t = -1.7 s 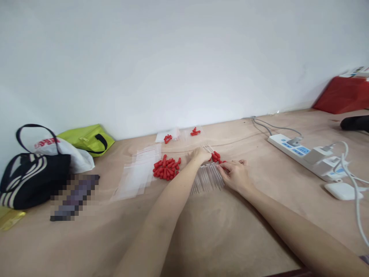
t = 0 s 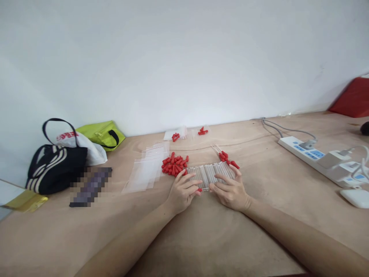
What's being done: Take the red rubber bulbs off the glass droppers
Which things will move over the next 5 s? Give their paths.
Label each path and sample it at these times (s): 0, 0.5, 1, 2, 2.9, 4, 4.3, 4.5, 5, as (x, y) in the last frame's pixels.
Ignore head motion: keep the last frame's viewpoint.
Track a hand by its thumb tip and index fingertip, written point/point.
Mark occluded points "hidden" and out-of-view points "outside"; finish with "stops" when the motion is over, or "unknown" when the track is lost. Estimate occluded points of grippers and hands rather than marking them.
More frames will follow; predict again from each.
red rubber bulb: (199, 189) (180, 173) (166, 160) hidden hidden hidden hidden hidden hidden
clear glass dropper tube: (206, 189) (214, 164) (219, 175) hidden hidden hidden hidden hidden hidden
red rubber bulb: hidden hidden hidden (232, 152) (207, 181) (219, 174) (237, 158) (235, 163) (233, 164)
clear glass dropper tube: hidden hidden hidden hidden (199, 182) (187, 181) (192, 168) (194, 168) (196, 177)
left hand: (200, 191)/(200, 193) (163, 158)/(165, 155) (172, 156)/(168, 154) (197, 178)/(196, 179) (198, 183)/(200, 179) (185, 179)/(187, 180) (188, 175)/(196, 168) (190, 175)/(197, 172) (202, 185)/(203, 176)
right hand: (213, 188)/(209, 190) (221, 169)/(216, 165) (219, 172)/(217, 171) (225, 151)/(229, 156) (210, 182)/(210, 181) (222, 175)/(219, 174) (235, 161)/(233, 160) (238, 164)/(238, 163) (234, 168)/(238, 173)

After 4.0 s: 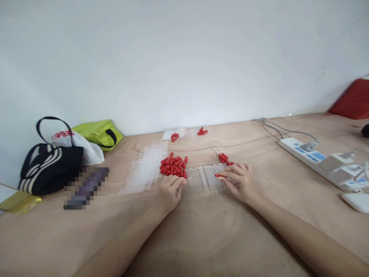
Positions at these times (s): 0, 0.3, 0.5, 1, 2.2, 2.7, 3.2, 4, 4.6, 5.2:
red rubber bulb: (219, 175) (236, 159) (235, 164) (233, 165) hidden hidden hidden hidden hidden hidden
clear glass dropper tube: (186, 182) (191, 169) (193, 169) (195, 178) hidden hidden hidden hidden hidden hidden
red rubber bulb: hidden hidden hidden (225, 158) (224, 155) (212, 185) (210, 189) (238, 160) (234, 165) hidden
clear glass dropper tube: hidden hidden hidden (219, 150) (219, 150) (205, 186) (202, 189) (190, 169) (193, 178) hidden
left hand: (183, 181)/(185, 181) (187, 176)/(194, 169) (189, 176)/(196, 174) (201, 187)/(202, 177) (192, 179)/(192, 169) (204, 188)/(205, 186) (201, 188)/(200, 190) (185, 178)/(191, 167) (199, 186)/(198, 177) (192, 181)/(194, 180)
right hand: (221, 177)/(218, 175) (235, 162)/(232, 161) (237, 165)/(238, 164) (233, 169)/(237, 174) (223, 157)/(223, 157) (216, 186)/(213, 185) (214, 189)/(212, 189) (239, 162)/(238, 161) (237, 167)/(237, 169) (224, 154)/(227, 158)

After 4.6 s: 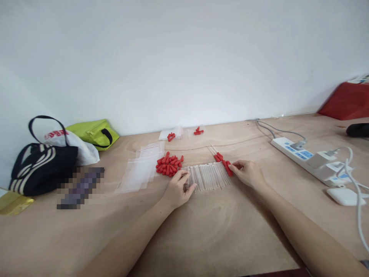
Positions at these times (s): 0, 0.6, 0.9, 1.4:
glass dropper with red bulb: (218, 154) (218, 154) (219, 152) (203, 182)
left hand: (194, 185)/(193, 176) (187, 180)/(190, 179) (187, 180)/(189, 177) (193, 184)/(197, 180)
right hand: (231, 166)/(231, 168) (219, 154)/(222, 157) (219, 152)/(222, 156) (208, 182)/(210, 184)

